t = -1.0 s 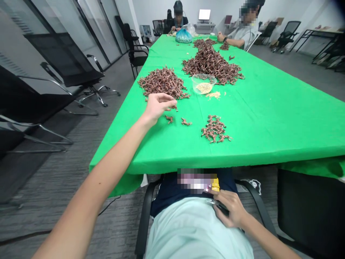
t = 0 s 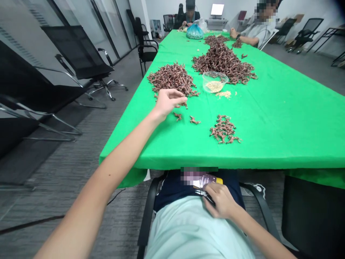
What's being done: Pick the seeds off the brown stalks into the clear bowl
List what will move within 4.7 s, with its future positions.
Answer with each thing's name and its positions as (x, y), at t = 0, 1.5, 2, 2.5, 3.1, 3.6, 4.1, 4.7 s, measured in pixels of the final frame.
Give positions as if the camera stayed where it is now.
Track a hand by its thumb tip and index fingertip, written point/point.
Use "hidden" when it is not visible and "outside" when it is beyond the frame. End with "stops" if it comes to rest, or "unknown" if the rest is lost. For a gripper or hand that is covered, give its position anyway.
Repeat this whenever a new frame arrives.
phone with yellow case: (203, 179) (203, 179) (200, 181) (198, 183) (190, 180) stops
small black-handled clippers: (206, 196) (200, 198) (214, 182) (210, 188) (200, 184) (205, 180) stops
right hand: (207, 198)/(206, 197) (201, 201)/(199, 197) (209, 192)/(211, 179) (201, 195)/(209, 184) (187, 192)/(200, 183) (196, 182)/(202, 181) (195, 186)/(200, 182) (196, 185)/(199, 181)

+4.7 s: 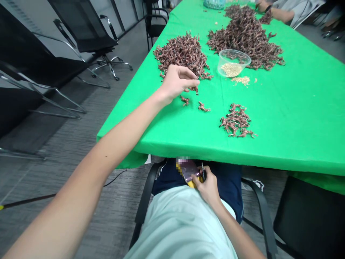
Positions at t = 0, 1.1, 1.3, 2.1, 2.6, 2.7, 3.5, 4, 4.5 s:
small brown stalk: (195, 89) (195, 89) (195, 89) (196, 89) (196, 89) (195, 89) (195, 88) (191, 85) (187, 78)
left hand: (199, 85)/(197, 82) (200, 84)/(196, 80) (201, 85)/(196, 80) (200, 84)/(197, 82) (200, 84)/(197, 81) (200, 83)/(197, 81) (199, 84)/(197, 80) (195, 81)/(192, 77) (188, 83)/(189, 75)

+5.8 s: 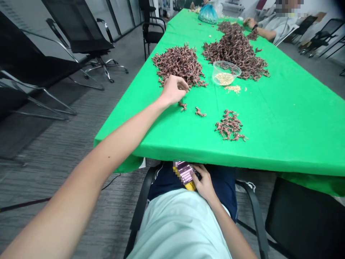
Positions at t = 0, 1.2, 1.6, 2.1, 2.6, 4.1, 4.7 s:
phone with yellow case: (185, 175) (185, 175) (185, 175) (186, 174) (186, 175) (185, 174) (181, 168)
right hand: (192, 173)/(189, 166) (185, 169)/(187, 165) (185, 167)/(187, 164) (192, 171)/(190, 165) (193, 170)/(191, 165) (189, 171)/(189, 166) (180, 177)/(187, 163)

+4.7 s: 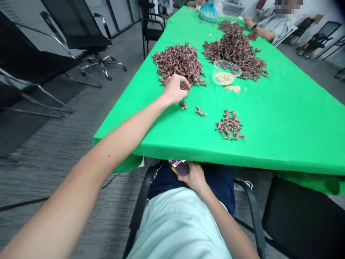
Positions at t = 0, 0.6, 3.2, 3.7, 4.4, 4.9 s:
phone with yellow case: (180, 168) (197, 180) hidden hidden hidden hidden
small black-handled clippers: hidden hidden (238, 182) (235, 173) (228, 153) (199, 100)
small brown stalk: (184, 86) (183, 86) (187, 83) (189, 82) (198, 83) (196, 79)
left hand: (187, 94)/(191, 91) (185, 93)/(189, 89) (190, 88)/(189, 78) (191, 88)/(191, 79) (202, 89)/(202, 82) (198, 82)/(199, 77)
right hand: (179, 176)/(186, 162) (191, 181)/(192, 167) (230, 181)/(229, 182) unknown

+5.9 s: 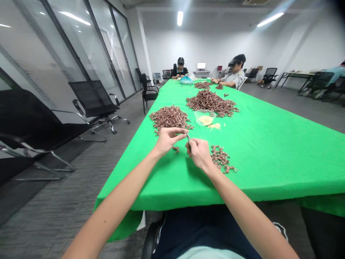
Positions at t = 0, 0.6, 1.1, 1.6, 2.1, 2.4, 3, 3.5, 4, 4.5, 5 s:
small brown stalk: (185, 132) (185, 132) (185, 132) (187, 134) (185, 131) (184, 131) (183, 131) (183, 132) (183, 132) (176, 133) (174, 110)
left hand: (188, 137)/(188, 132) (187, 138)/(187, 133) (187, 138)/(185, 134) (187, 137)/(187, 133) (186, 135)/(186, 129) (186, 135)/(185, 131) (186, 136)/(184, 130) (187, 138)/(185, 131) (185, 137)/(183, 132) (181, 137)/(178, 135) (176, 112)/(175, 109)
right hand: (191, 141)/(186, 149) (191, 141)/(186, 150) (191, 141)/(190, 152) (191, 141)/(190, 149) (192, 140)/(191, 144) (192, 141)/(193, 143) (190, 141)/(192, 142) (190, 142)/(194, 143) (191, 140)/(195, 142) (193, 139)/(195, 141) (187, 140)/(190, 143)

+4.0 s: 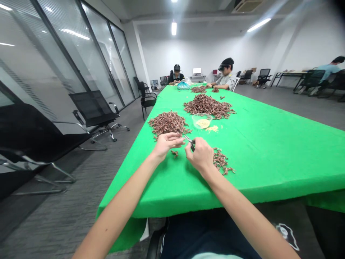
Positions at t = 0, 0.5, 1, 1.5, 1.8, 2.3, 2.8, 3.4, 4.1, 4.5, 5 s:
small black-handled clippers: (191, 143) (191, 142) (186, 144) (204, 133) (194, 138) (195, 143) (182, 138) (180, 142) (177, 144) (188, 137) (188, 138)
small brown stalk: (181, 137) (174, 138) (172, 116) hidden hidden hidden hidden hidden hidden hidden hidden
left hand: (183, 141)/(181, 137) (179, 141)/(176, 140) (174, 117)/(173, 115) (178, 129)/(177, 127) (179, 152)/(176, 149) (188, 163)/(184, 157) (179, 157)/(180, 155) (174, 153)/(182, 152) (174, 152)/(180, 152) (181, 148)/(179, 146) (184, 156)/(180, 150)
right hand: (189, 144)/(193, 145) (190, 143)/(193, 145) (186, 145)/(188, 147) (205, 134)/(198, 142) (198, 136)/(192, 146) (198, 137)/(191, 148) (180, 135)/(178, 140) (181, 141)/(177, 144) (178, 143)/(176, 147) (187, 135)/(187, 143) (190, 134)/(189, 144)

